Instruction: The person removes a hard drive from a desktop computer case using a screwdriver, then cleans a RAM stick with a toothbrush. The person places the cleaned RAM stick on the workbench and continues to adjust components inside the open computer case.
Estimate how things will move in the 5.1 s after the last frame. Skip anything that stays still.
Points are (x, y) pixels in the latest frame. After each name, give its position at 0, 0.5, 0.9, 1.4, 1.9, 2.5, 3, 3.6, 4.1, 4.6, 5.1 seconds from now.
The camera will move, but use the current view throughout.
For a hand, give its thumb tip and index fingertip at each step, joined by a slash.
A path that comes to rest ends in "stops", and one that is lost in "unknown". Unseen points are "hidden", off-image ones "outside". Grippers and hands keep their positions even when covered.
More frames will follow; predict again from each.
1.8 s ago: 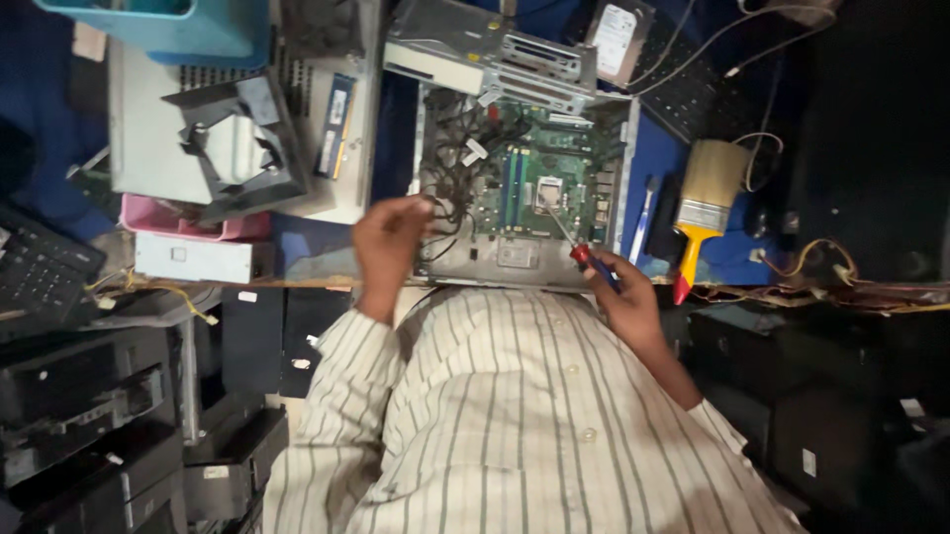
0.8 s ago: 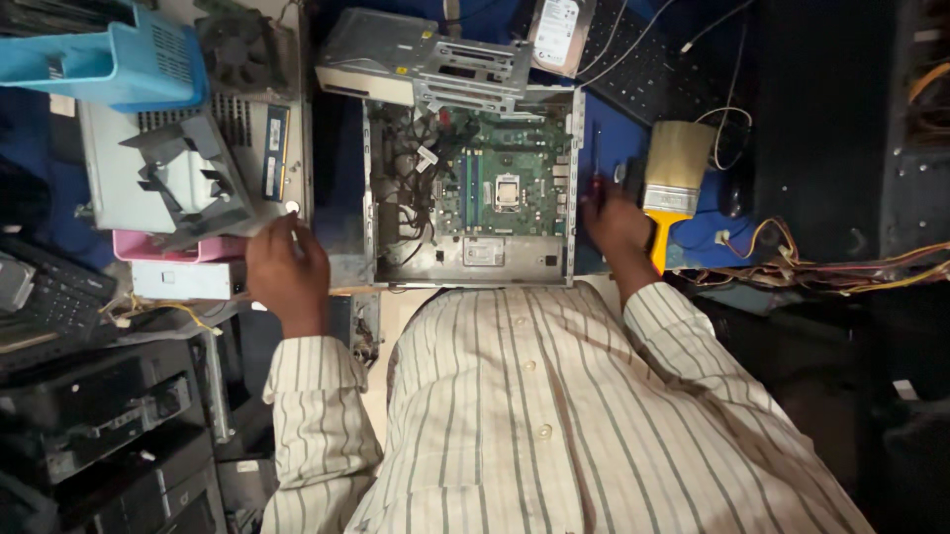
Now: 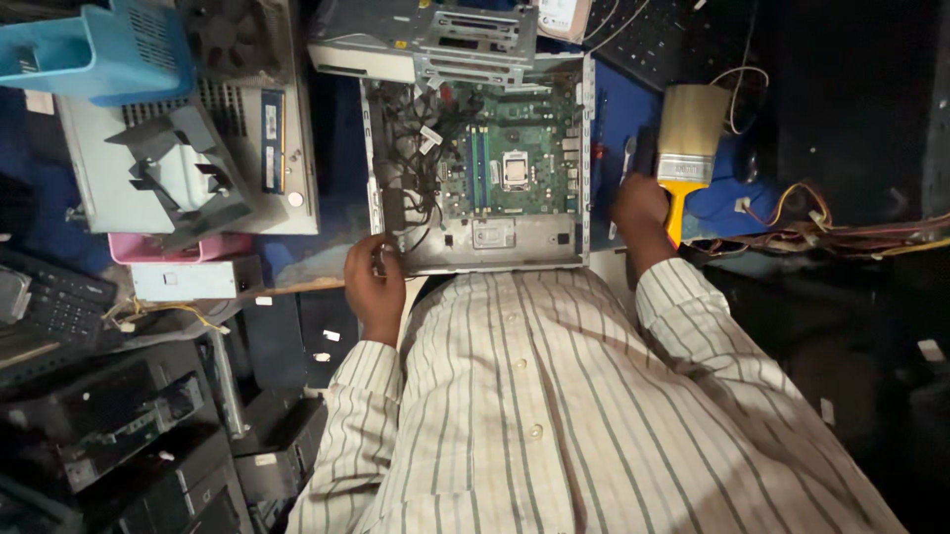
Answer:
white and blue toothbrush: (622, 184) (629, 169) (548, 163) (545, 155) (537, 155) (546, 180) (532, 187) (535, 198) (491, 258) stops
left hand: (389, 251)/(383, 238) (398, 222)/(371, 200) (408, 226)/(375, 199) (407, 226)/(373, 198) (408, 226)/(372, 197) (406, 226)/(372, 196) (407, 226)/(373, 197) (407, 227)/(372, 196) (444, 249)/(458, 239) stops
right hand: (621, 193)/(630, 188) (612, 192)/(630, 178) (548, 194)/(545, 160) (541, 181)/(542, 150) (546, 186)/(534, 155) (546, 212)/(543, 178) (536, 215)/(526, 180) (538, 227)/(528, 196) (514, 173)/(511, 159) (537, 156)/(537, 149) (525, 154)/(527, 151)

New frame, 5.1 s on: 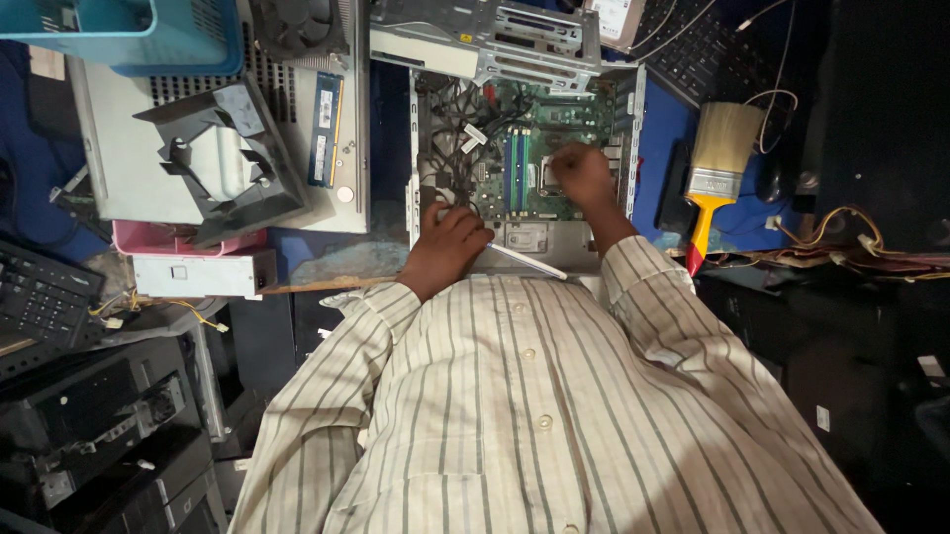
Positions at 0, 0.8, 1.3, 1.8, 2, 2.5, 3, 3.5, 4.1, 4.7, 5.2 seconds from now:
white and blue toothbrush: (515, 257) (514, 251) (508, 263) (561, 223) (560, 219) (554, 213) (564, 215) (565, 223) (579, 208) (592, 184) (595, 167)
left hand: (474, 247)/(488, 238) (476, 248)/(487, 235) (481, 257)/(494, 236) (447, 238)/(432, 202) (446, 240)/(430, 204) (446, 235)/(420, 189) (446, 223)/(399, 189) (449, 219)/(404, 185) (447, 217)/(405, 185) (447, 215)/(405, 180) (452, 224)/(403, 175)
right hand: (553, 162)/(554, 159) (658, 241)/(661, 243) (520, 282)/(507, 261) (577, 245)/(576, 235) (569, 228)/(574, 228) (564, 222)/(568, 226) (581, 231)/(577, 231) (578, 248)/(577, 244) (593, 225)/(589, 218) (601, 217)/(599, 202) (594, 196)/(597, 176)

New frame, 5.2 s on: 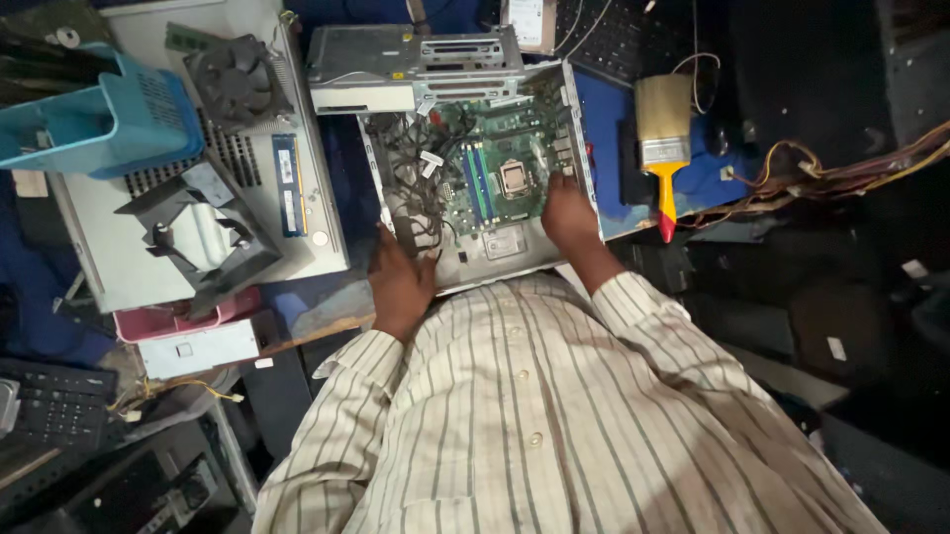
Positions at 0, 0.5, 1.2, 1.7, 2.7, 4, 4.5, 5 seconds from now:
white and blue toothbrush: (552, 172) (549, 169) (534, 171) (545, 140) (529, 142) (516, 152) (532, 154) (498, 221)
right hand: (559, 199)/(557, 180) (557, 192)/(558, 186) (542, 188)/(542, 167) (549, 159)/(545, 152) (541, 157)/(541, 155) (527, 175)/(531, 171) (540, 172)/(543, 166) (521, 227)/(506, 219)

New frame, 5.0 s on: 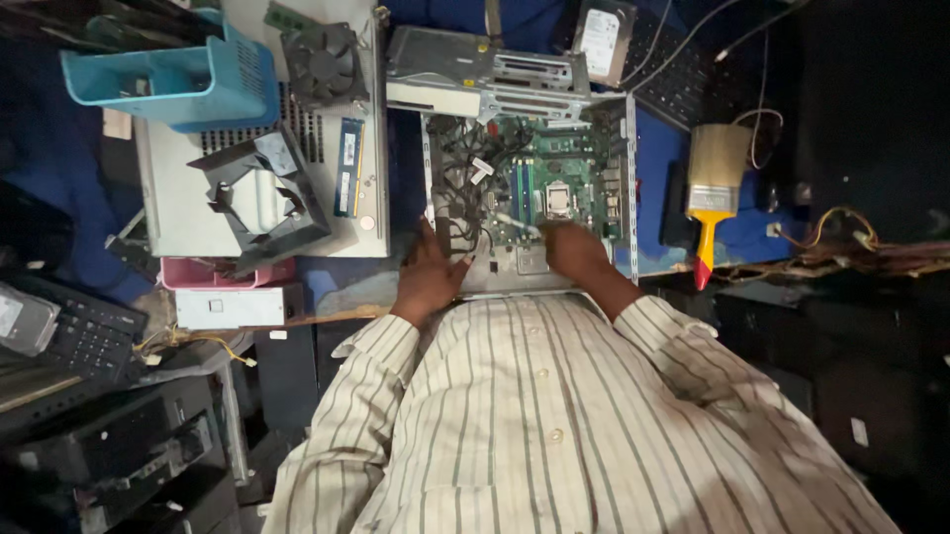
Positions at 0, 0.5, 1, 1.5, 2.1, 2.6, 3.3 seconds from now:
right hand: (553, 242)/(539, 231) (558, 236)/(547, 230) (558, 244)/(544, 238) (548, 260)/(547, 259) (557, 248)/(552, 244) (555, 242)/(554, 241) (533, 243)/(528, 240)

